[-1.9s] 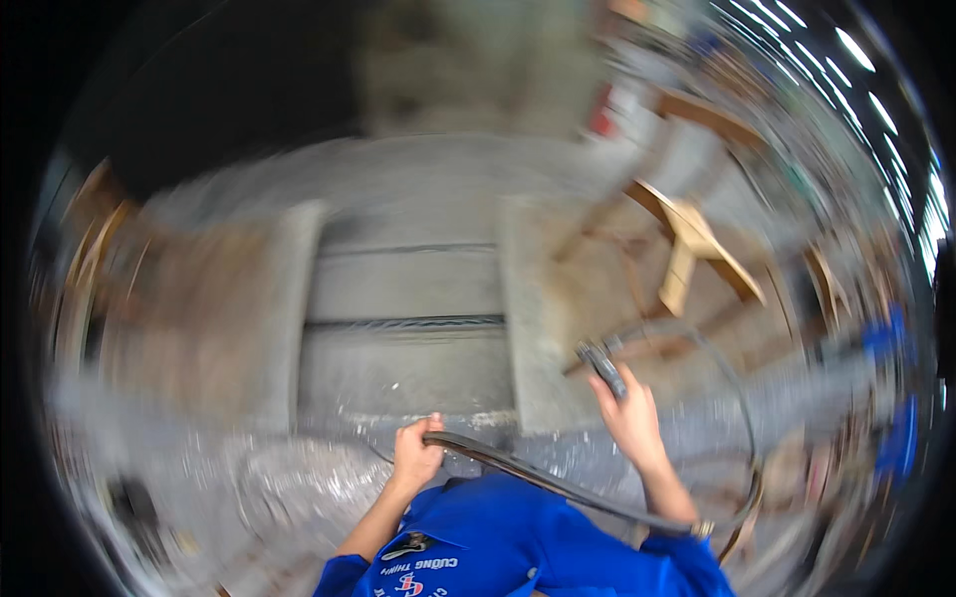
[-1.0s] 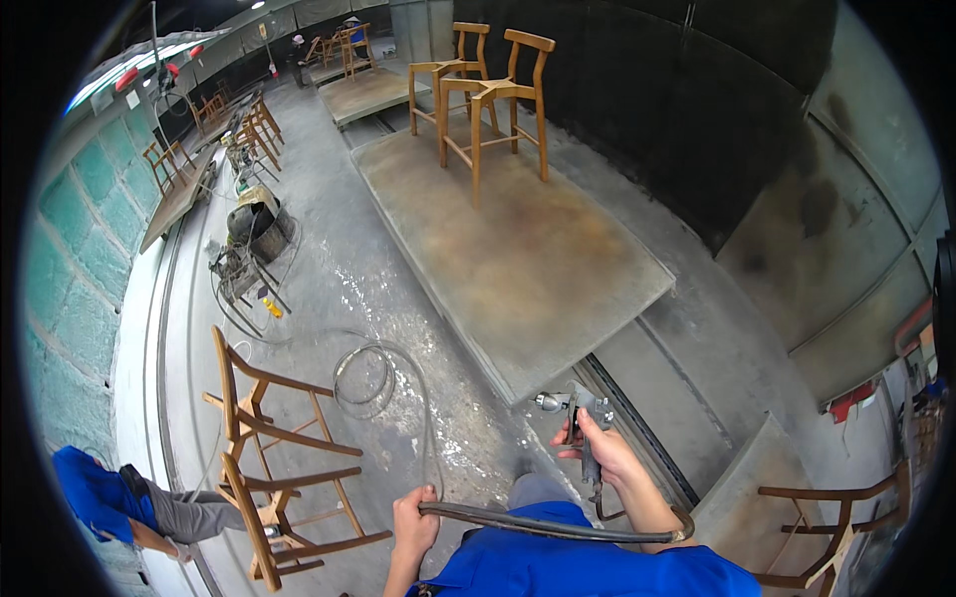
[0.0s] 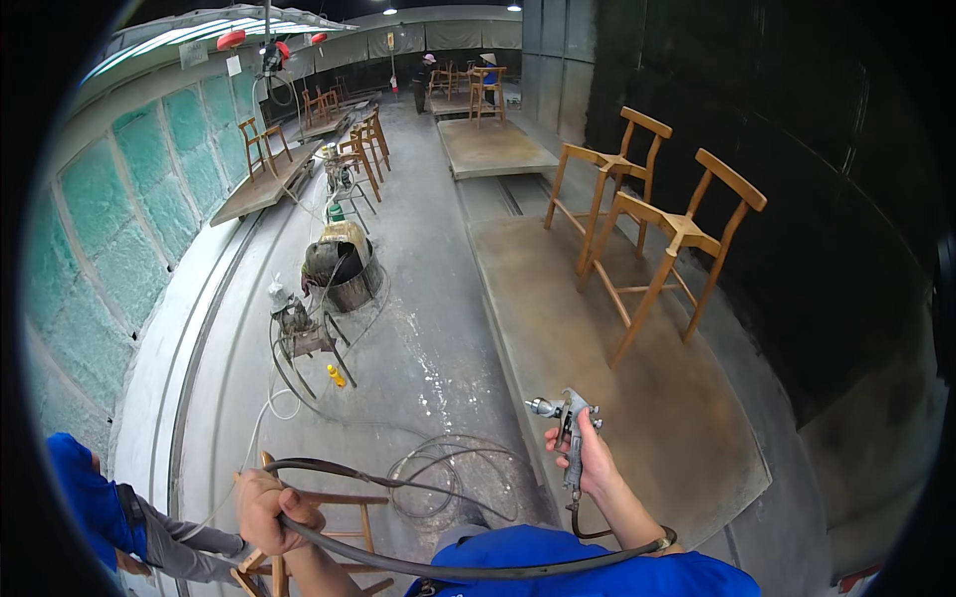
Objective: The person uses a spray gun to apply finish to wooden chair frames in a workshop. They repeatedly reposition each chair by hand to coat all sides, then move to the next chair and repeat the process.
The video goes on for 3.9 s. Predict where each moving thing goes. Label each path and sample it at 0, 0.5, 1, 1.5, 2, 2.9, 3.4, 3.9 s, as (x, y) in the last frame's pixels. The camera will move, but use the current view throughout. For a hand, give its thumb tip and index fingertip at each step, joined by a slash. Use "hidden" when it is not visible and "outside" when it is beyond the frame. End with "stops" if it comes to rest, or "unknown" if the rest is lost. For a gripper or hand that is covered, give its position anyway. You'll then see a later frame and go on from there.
metal spray gun: (571, 419) (541, 362) (572, 282) (617, 301) (579, 318) (506, 426) (495, 465) (476, 398)
black spray hose: (441, 572) (363, 365) (512, 334) (516, 292) (505, 275) (446, 362) (431, 414) (416, 364)
tall wooden chair frame: (675, 236) (675, 236) (675, 236) (675, 236) (684, 233) (678, 289) (690, 304) (690, 304)
left hand: (288, 486)/(285, 496) (282, 287)/(272, 308) (455, 286)/(452, 287) (539, 242)/(541, 246) (641, 219)/(642, 228) (669, 402)/(670, 403) (504, 348)/(487, 355) (525, 334)/(504, 343)
right hand: (588, 409)/(557, 419) (556, 350)/(531, 359) (580, 279)/(567, 290) (620, 298)/(604, 309) (576, 311)/(566, 324) (491, 414)/(521, 432) (490, 456)/(509, 467) (459, 380)/(489, 418)

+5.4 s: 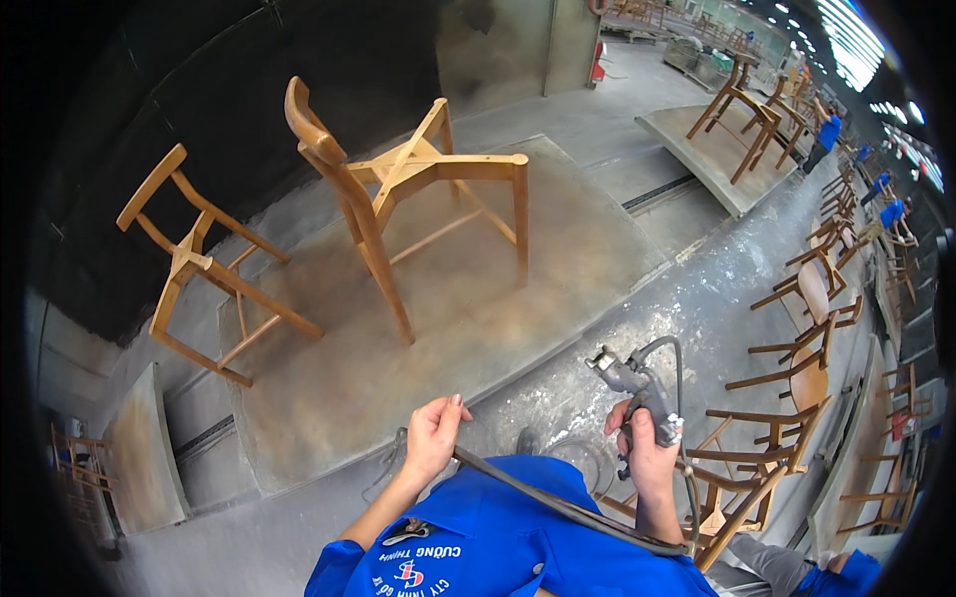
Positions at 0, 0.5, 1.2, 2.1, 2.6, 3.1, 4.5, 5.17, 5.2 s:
metal spray gun: (639, 390) (622, 365) (661, 351) (670, 194) (603, 132) (621, 150) (615, 283) (644, 343) (645, 347)
black spray hose: (556, 504) (573, 506) (607, 475) (593, 430) (604, 360) (648, 313) (586, 398) (565, 524) (567, 527)
left hand: (457, 398)/(467, 420) (457, 409)/(469, 433) (499, 394)/(507, 415) (459, 320)/(474, 345) (452, 284)/(469, 307) (522, 269)/(535, 290) (477, 314)/(486, 338) (414, 505)/(424, 522) (417, 516)/(427, 533)
right hand: (634, 404)/(625, 391) (620, 377)/(614, 385) (669, 359)/(648, 365) (692, 215)/(648, 197) (615, 133)/(595, 140) (624, 151)/(616, 161) (610, 286)/(605, 284) (651, 339)/(641, 364) (649, 344)/(641, 369)

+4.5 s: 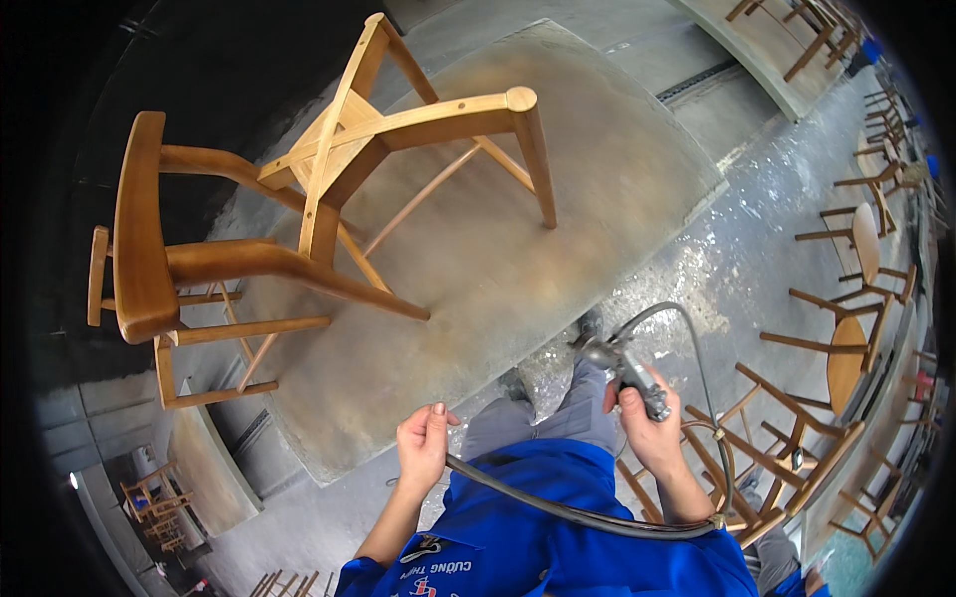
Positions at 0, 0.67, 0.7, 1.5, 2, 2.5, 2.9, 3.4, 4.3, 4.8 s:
metal spray gun: (627, 372) (657, 431) (659, 429) (717, 538) outside (648, 526) (714, 569) (702, 493) (675, 527) (676, 529)
black spray hose: (568, 512) (571, 524) (574, 525) outside (474, 591) (543, 562) outside (614, 567) (586, 578) (590, 582)
tall wooden chair frame: (338, 146) (338, 146) (338, 146) (338, 146) (338, 146) (330, 147) (337, 146) (337, 146) (347, 136) (351, 122)
left hand: (440, 403)/(457, 425) (431, 515)/(442, 526) (435, 523)/(446, 535) (402, 441)/(410, 440) (160, 177)/(217, 141) (145, 214)/(169, 167) (162, 243)/(218, 184) (139, 367)/(148, 341) (234, 125)/(192, 88) (242, 61)/(234, 54)
right hand: (617, 390)/(616, 360) (666, 436)/(649, 451) (664, 432)/(650, 449) (713, 583)/(718, 506) outside/(650, 578) (657, 537)/(628, 531) outside/(686, 562) (709, 506)/(684, 494) (684, 550)/(658, 525) (684, 560)/(669, 519)

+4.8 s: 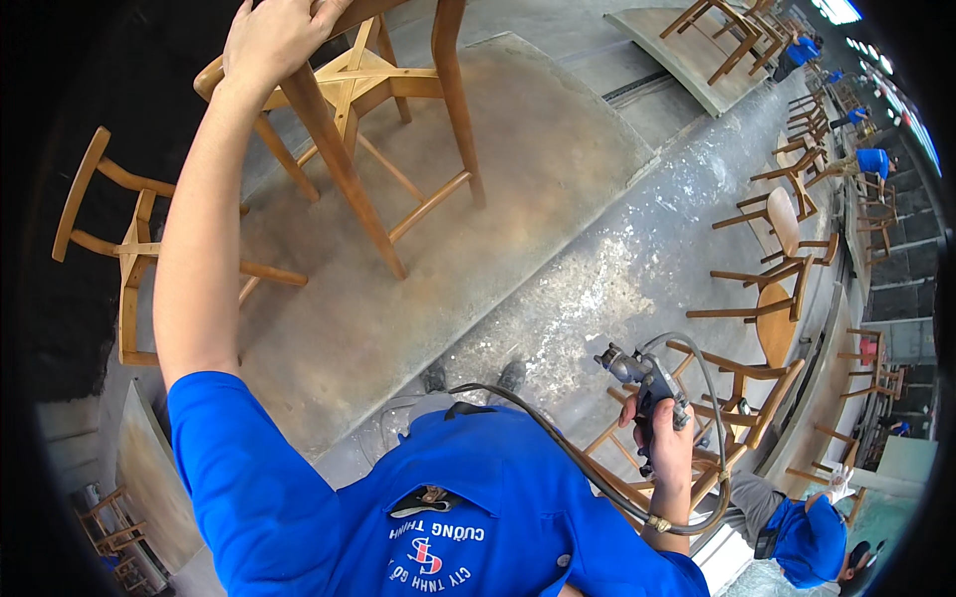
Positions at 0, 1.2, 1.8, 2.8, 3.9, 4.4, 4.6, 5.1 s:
metal spray gun: (647, 381) (624, 352) (541, 507) (529, 586) (708, 230) (773, 209) (769, 219) (725, 257)
black spray hose: (583, 463) (598, 428) (468, 545) (443, 574) (717, 341) (736, 319) (730, 330) (692, 383)
tall wooden chair frame: (356, 82) (371, 76) (405, 53) stops
left hand: outside outside (473, 434)/(480, 402) (399, 492)/(372, 498) (662, 307)/(644, 309) (687, 275)/(669, 276) (675, 279)/(659, 280) (634, 306)/(626, 302)
right hand: (666, 398)/(636, 383) (634, 365)/(617, 348) (543, 554)/(547, 477) outside/(542, 557) (734, 231)/(700, 251) (807, 222)/(764, 234) (797, 242)/(752, 227) (702, 303)/(732, 239)

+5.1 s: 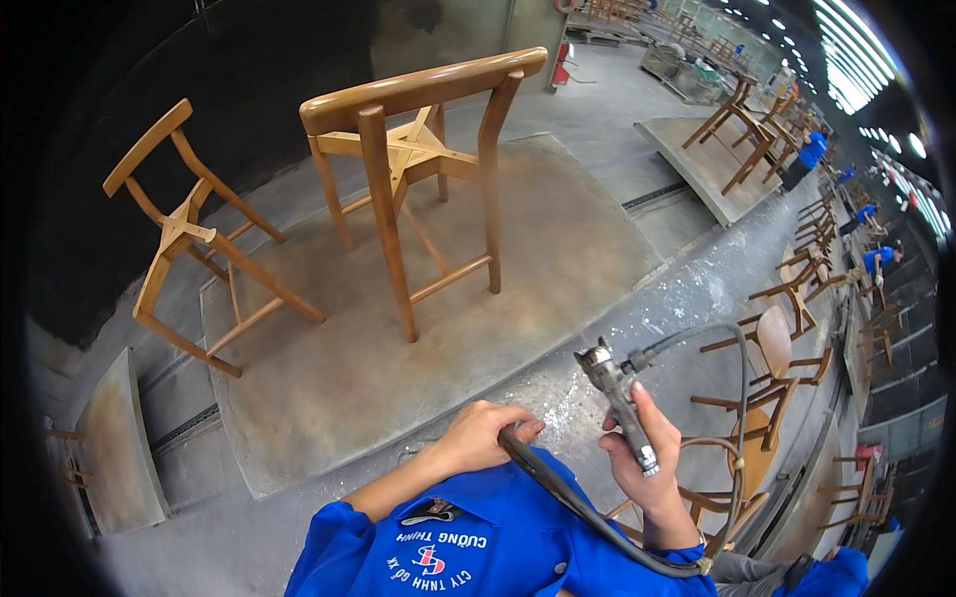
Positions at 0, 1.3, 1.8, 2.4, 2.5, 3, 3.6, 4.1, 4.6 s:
metal spray gun: (618, 397) hidden hidden (827, 148) (818, 177) (766, 191) (781, 172) (749, 203) (699, 272)
black spray hose: (586, 510) outside outside (736, 354) (738, 336) (705, 326) (711, 325) (715, 337) (648, 368)
left hand: (536, 430)/(533, 426) (515, 523)/(545, 514) (522, 484)/(561, 478) (644, 331)/(664, 315) (663, 308)/(670, 301) (650, 299)/(639, 308) (654, 301)/(645, 310) (648, 316)/(640, 326) (580, 349)/(569, 333)

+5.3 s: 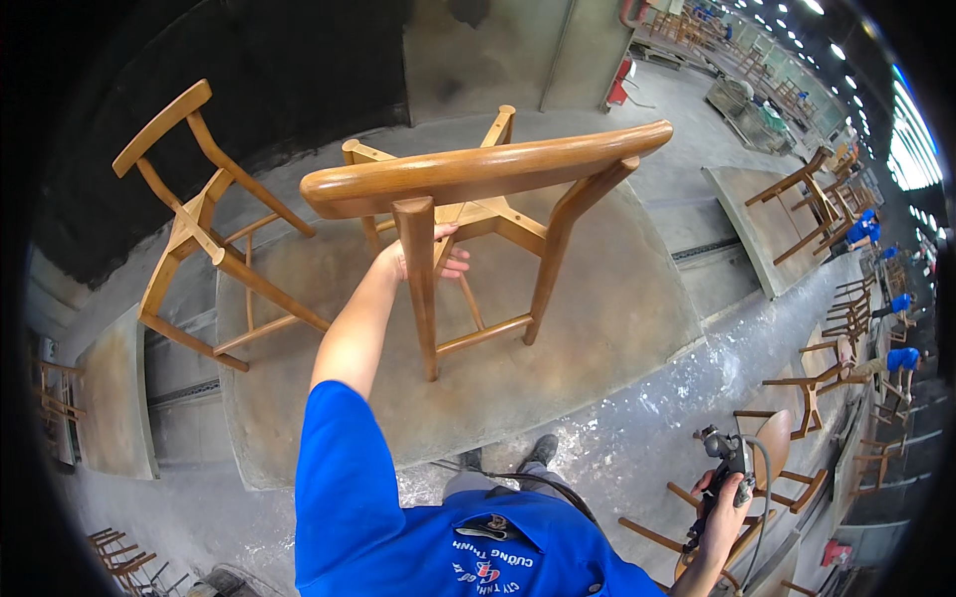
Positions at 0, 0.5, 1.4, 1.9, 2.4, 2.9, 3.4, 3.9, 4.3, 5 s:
metal spray gun: (726, 460) (705, 458) (660, 434) (632, 446) (638, 475) (633, 501) (677, 527) (721, 568) (748, 594) outside
black spray hose: (568, 493) (587, 492) (636, 516) (614, 529) (607, 546) (589, 568) (629, 583) outside outside outside
tall wooden chair frame: (463, 216) (508, 232) (612, 227) (612, 227) (612, 227) (601, 228) (613, 294) (630, 303) (643, 324) (643, 324)
left hand: (454, 223)/(456, 239) (492, 267)/(504, 271) (378, 517)/(376, 522) (349, 488)/(347, 490) (375, 214)/(375, 221) (466, 223)/(441, 240) (459, 329)/(437, 320) (440, 316)/(415, 299) (438, 456)/(423, 444) (433, 506)/(430, 505)
right hand: (739, 468)/(712, 477) (723, 463)/(694, 468) (684, 446)/(644, 436) (638, 452)/(622, 451) (626, 502)/(638, 467) (611, 524)/(636, 494) (666, 542)/(677, 522) (731, 588)/(708, 564) outside/(746, 582) outside/(714, 587)

